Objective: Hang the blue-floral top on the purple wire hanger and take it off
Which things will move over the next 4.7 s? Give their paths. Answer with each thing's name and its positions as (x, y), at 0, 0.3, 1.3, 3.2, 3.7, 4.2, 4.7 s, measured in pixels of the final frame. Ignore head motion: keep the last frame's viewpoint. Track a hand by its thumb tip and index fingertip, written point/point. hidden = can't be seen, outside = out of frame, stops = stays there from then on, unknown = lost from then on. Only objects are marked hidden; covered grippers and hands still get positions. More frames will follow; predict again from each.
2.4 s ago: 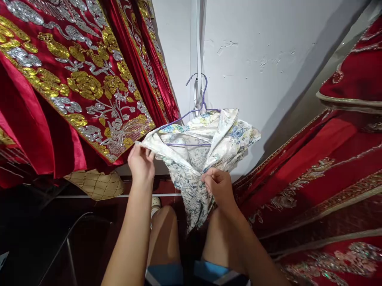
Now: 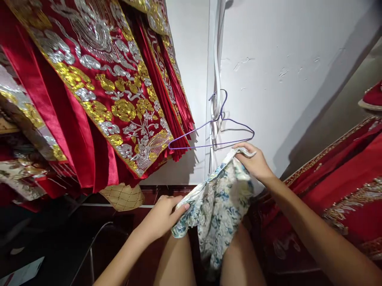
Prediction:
blue-floral white top: (218, 205) (205, 197) (212, 193) hidden hidden (206, 180) (207, 182)
purple wire hanger: (215, 132) (215, 132) (241, 139) hidden hidden (212, 138) (212, 138)
left hand: (189, 204)/(186, 213) (177, 198)/(174, 202) (199, 148)/(195, 152) unknown
right hand: (235, 154)/(234, 151) (221, 152)/(224, 156) (248, 164)/(248, 164) (213, 282)/(195, 236) unknown

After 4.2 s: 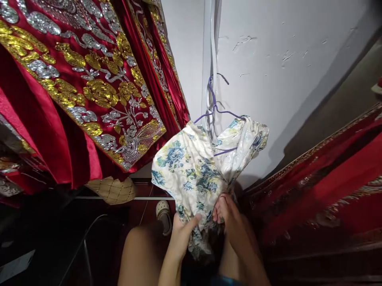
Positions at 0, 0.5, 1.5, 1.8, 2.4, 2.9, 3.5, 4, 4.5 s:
blue-floral white top: (200, 175) (200, 177) (215, 173) (216, 181) (199, 172) (224, 201) (224, 244) (199, 184) (204, 180)
purple wire hanger: (217, 126) (217, 126) (217, 126) (217, 126) (217, 126) (217, 126) (217, 126) (217, 126) (228, 126)
left hand: (195, 211)/(192, 204) (191, 206)/(183, 197) (213, 201)/(217, 196) (219, 146)/(222, 135) (139, 144)/(139, 149) (194, 178)/(196, 180) (214, 234)/(208, 244) (163, 179)/(164, 184) (174, 160)/(171, 169)
right hand: (221, 195)/(216, 207) (221, 195)/(223, 209) (221, 131)/(216, 136) (230, 133)/(226, 140) (215, 179)/(215, 187) (249, 215)/(250, 226) (220, 228)/(225, 229) (220, 143)/(217, 141) (240, 148)/(253, 158)

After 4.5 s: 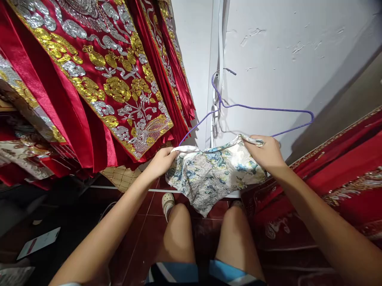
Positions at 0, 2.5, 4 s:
blue-floral white top: (208, 171) (205, 197) (214, 170)
purple wire hanger: (233, 121) (168, 136) (217, 117)
left hand: (180, 152)/(177, 160) (173, 130)/(177, 143) (196, 188)/(194, 178)
right hand: (244, 141)/(255, 151) (250, 216)/(220, 193) (281, 138)/(274, 144)

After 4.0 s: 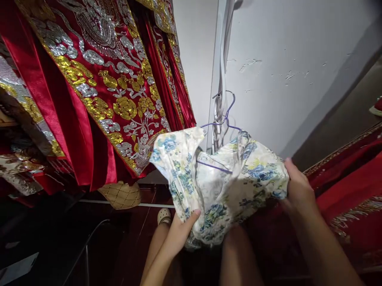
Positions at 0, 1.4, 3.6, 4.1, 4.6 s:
blue-floral white top: (218, 187) (218, 178) (200, 238) (227, 236) (205, 195)
left hand: (199, 208)/(196, 194) (225, 224)/(229, 230) (245, 242)/(252, 252) (205, 235)/(199, 243) (172, 186)/(172, 193)
right hand: (283, 156)/(277, 161) (234, 193)/(230, 202) unknown

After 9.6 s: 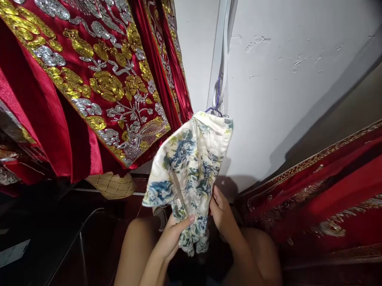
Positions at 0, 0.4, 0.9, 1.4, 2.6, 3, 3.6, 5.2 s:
blue-floral white top: (192, 173) (189, 175) (219, 167) (206, 166) (220, 175) (234, 183) (233, 251) (212, 177)
purple wire hanger: (214, 110) (214, 110) (214, 110) (214, 110) (214, 110) (214, 110) (214, 110) (215, 121)
left hand: (194, 215)/(192, 202) (173, 205)/(165, 201) (210, 212)/(213, 215) (211, 209)/(211, 215) (207, 173)/(206, 183) (242, 208)/(246, 205) (213, 236)/(209, 237) (177, 126)/(182, 131)

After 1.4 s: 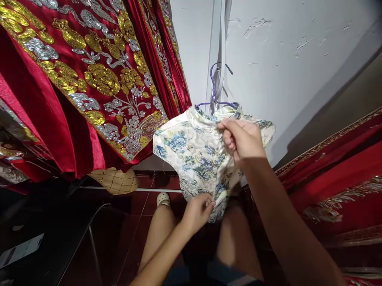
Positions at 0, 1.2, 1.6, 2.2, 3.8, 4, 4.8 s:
blue-floral white top: (206, 159) (220, 167) (234, 174) (234, 238) (213, 169) (215, 174) (214, 162)
purple wire hanger: (215, 103) (215, 103) (215, 103) (215, 103) (218, 111) (216, 109) (214, 100)
left hand: (213, 201)/(213, 206) (207, 165)/(207, 175) (242, 197)/(246, 194) (215, 225)/(211, 226) (176, 119)/(181, 124) (173, 114)/(177, 118) (172, 113)/(176, 115)
right hand: (223, 115)/(220, 126) (214, 190)/(219, 196) (221, 179)/(214, 183) (243, 232)/(244, 234) (259, 136)/(271, 111) (263, 126)/(263, 131) (286, 123)/(283, 124)

